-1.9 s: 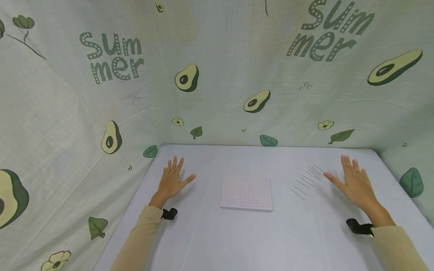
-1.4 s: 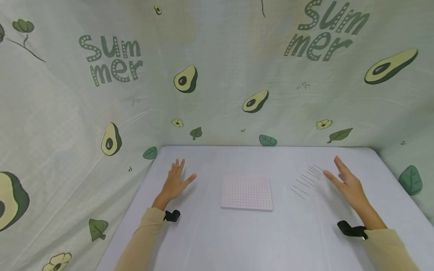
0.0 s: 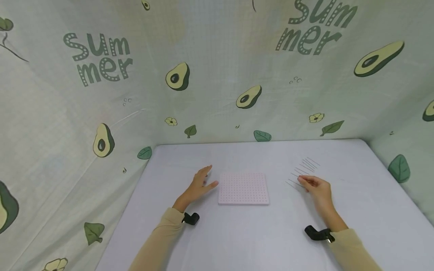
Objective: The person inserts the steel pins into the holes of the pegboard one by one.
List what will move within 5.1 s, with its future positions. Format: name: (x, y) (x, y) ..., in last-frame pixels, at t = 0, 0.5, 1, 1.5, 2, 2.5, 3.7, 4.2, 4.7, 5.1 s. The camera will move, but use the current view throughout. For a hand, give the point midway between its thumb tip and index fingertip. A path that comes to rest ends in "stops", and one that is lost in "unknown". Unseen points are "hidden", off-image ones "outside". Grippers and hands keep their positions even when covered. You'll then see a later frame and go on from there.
left hand: (215, 176) (221, 180) (221, 181) stops
right hand: (304, 179) (301, 182) (298, 184) (296, 187) (297, 188) (297, 188) (297, 190) (297, 190) (297, 187) (300, 182)

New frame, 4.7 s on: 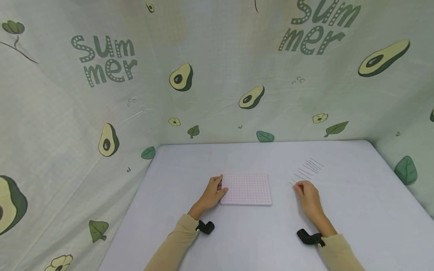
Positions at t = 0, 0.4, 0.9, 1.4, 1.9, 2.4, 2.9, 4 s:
thin steel pin: (294, 185) (297, 182) (290, 183) (274, 181) (256, 179) (236, 182) (229, 181) (229, 180)
right hand: (300, 188) (303, 183) (296, 180) (279, 177) (261, 177) (240, 179) (232, 179) (230, 180)

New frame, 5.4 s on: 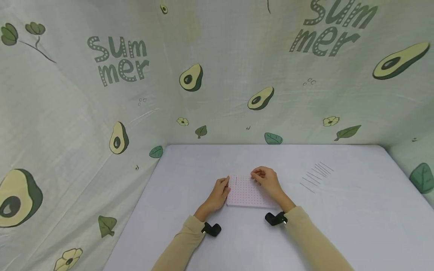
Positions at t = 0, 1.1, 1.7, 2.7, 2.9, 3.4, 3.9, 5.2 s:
thin steel pin: (307, 187) (307, 187) (307, 187) (307, 187) (307, 187) (307, 187) (304, 185) (302, 178)
right hand: (254, 175) (302, 173) (312, 179) (315, 187) (314, 186) (312, 187) (312, 190) (308, 180)

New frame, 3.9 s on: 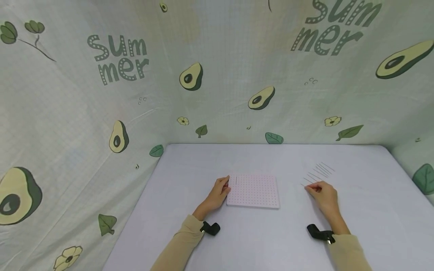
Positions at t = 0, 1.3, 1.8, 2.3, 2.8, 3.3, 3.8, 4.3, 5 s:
thin steel pin: (304, 186) (303, 178) (291, 180) (272, 178) (250, 180) (240, 181) stops
right hand: (313, 190) (309, 181) (296, 177) (278, 176) (255, 178) (244, 180) (241, 180) (241, 181) (241, 184)

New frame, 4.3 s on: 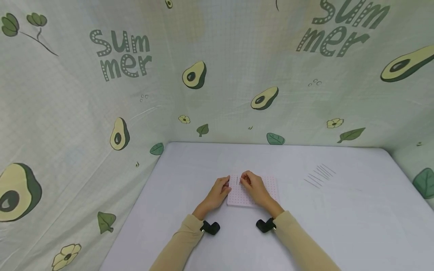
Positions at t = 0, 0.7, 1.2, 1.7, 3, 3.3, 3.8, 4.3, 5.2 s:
right hand: (242, 181) (243, 184) (255, 180) (275, 175) (318, 181) stops

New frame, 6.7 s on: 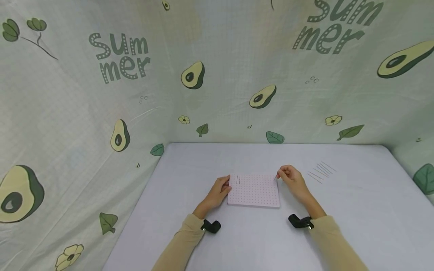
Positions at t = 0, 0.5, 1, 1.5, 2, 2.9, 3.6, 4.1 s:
thin steel pin: (277, 177) (260, 176) (246, 178) (243, 180) stops
right hand: (282, 173) (265, 173) (251, 175) (246, 177) (245, 178) (249, 182) (274, 174) (289, 173)

